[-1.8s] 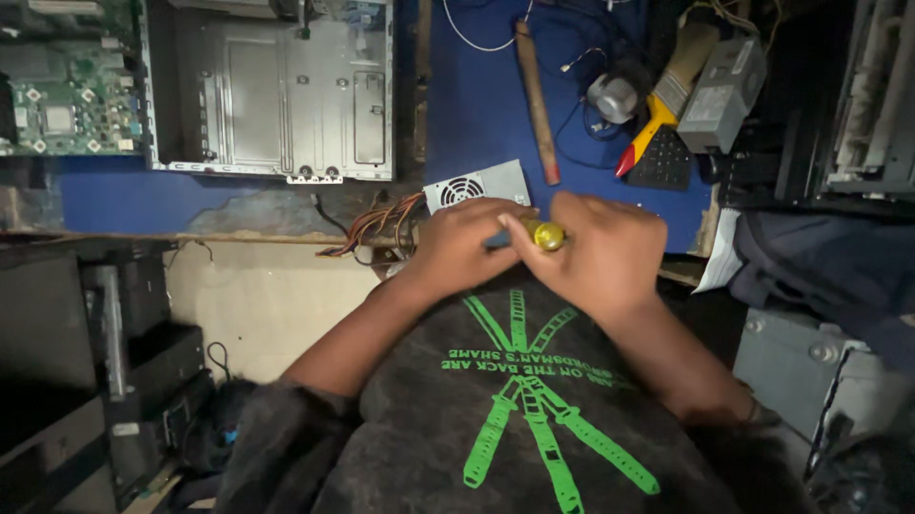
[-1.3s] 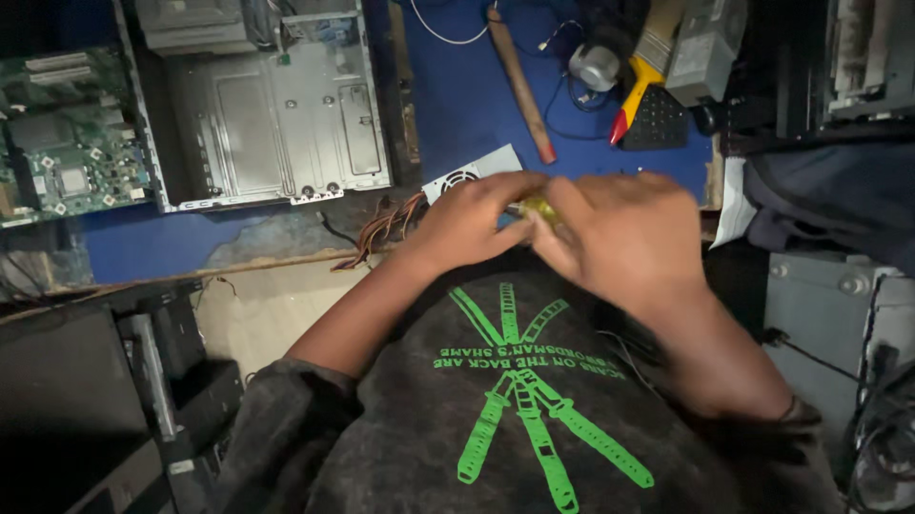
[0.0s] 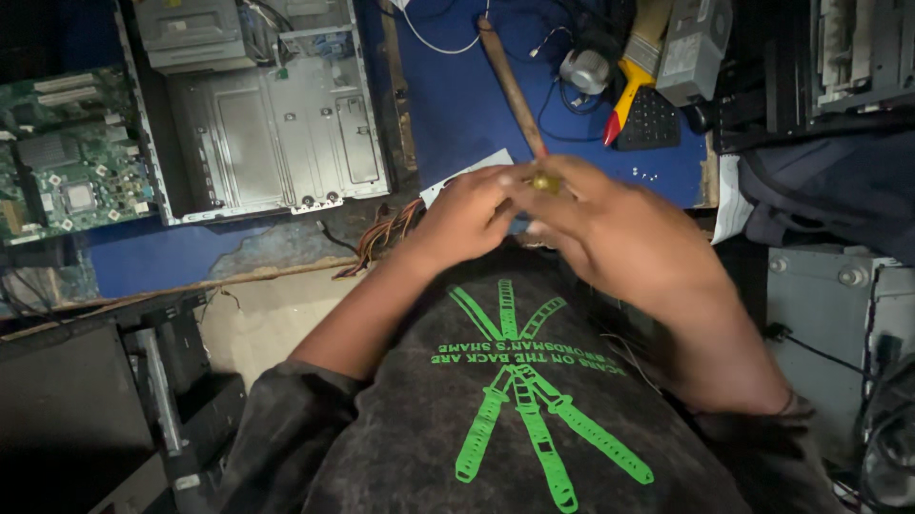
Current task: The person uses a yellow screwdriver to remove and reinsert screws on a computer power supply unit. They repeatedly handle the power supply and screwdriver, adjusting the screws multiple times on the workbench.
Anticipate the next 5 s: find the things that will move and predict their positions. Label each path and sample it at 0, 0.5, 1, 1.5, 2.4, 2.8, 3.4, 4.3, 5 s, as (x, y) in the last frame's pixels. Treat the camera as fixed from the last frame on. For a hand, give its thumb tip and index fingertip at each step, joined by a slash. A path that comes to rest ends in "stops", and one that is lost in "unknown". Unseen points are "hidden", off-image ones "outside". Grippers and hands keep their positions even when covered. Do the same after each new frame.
silver power supply with fan grille: (470, 176) (466, 175) (466, 179) (487, 188) (494, 187) (493, 187) (494, 187) (491, 186) (486, 188)
yellow screwdriver: (539, 187) (531, 185) (537, 197) (541, 205) (535, 208) (542, 204) (534, 204) (563, 153) (556, 150)
left hand: (531, 206)/(540, 177) (522, 204)/(530, 175) (523, 216)/(534, 183) (455, 213)/(456, 168) (473, 233)/(455, 175) (474, 234)/(456, 177) (477, 232)/(456, 175) (470, 230)/(453, 180) (466, 232)/(446, 182)
right hand: (530, 210)/(548, 184) (544, 220)/(529, 179) (542, 215)/(555, 201) (575, 224)/(581, 218) (572, 212)/(574, 203) (579, 230)/(585, 221) (569, 212)/(575, 210) (593, 169)/(638, 150) (589, 159)/(631, 146)

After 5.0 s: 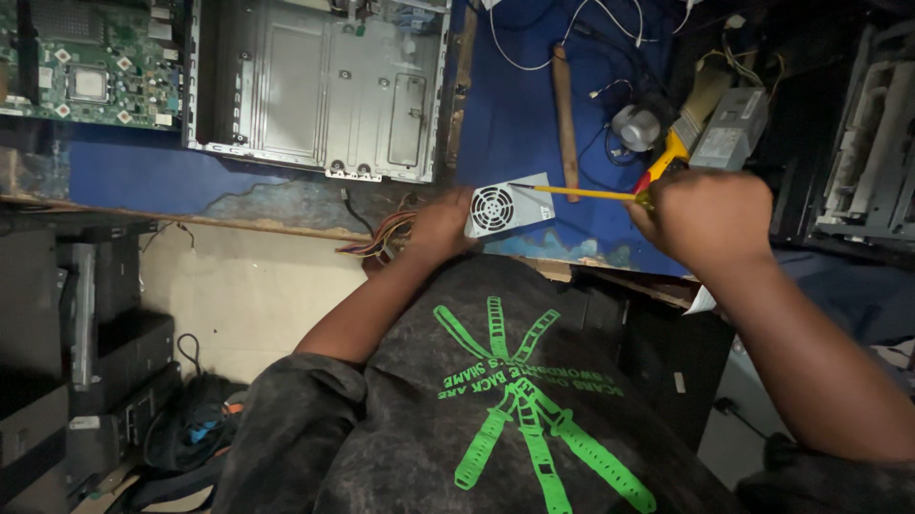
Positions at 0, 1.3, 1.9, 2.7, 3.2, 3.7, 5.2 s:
yellow screwdriver: (603, 194) (556, 179) (590, 174) (586, 183) (587, 181) (588, 185) (589, 175)
right hand: (632, 212)/(674, 213) (583, 196)/(586, 191) (635, 181)/(640, 161) (623, 200)/(628, 182) (617, 200)/(642, 179) (615, 198)/(654, 194) (651, 186)/(645, 171)

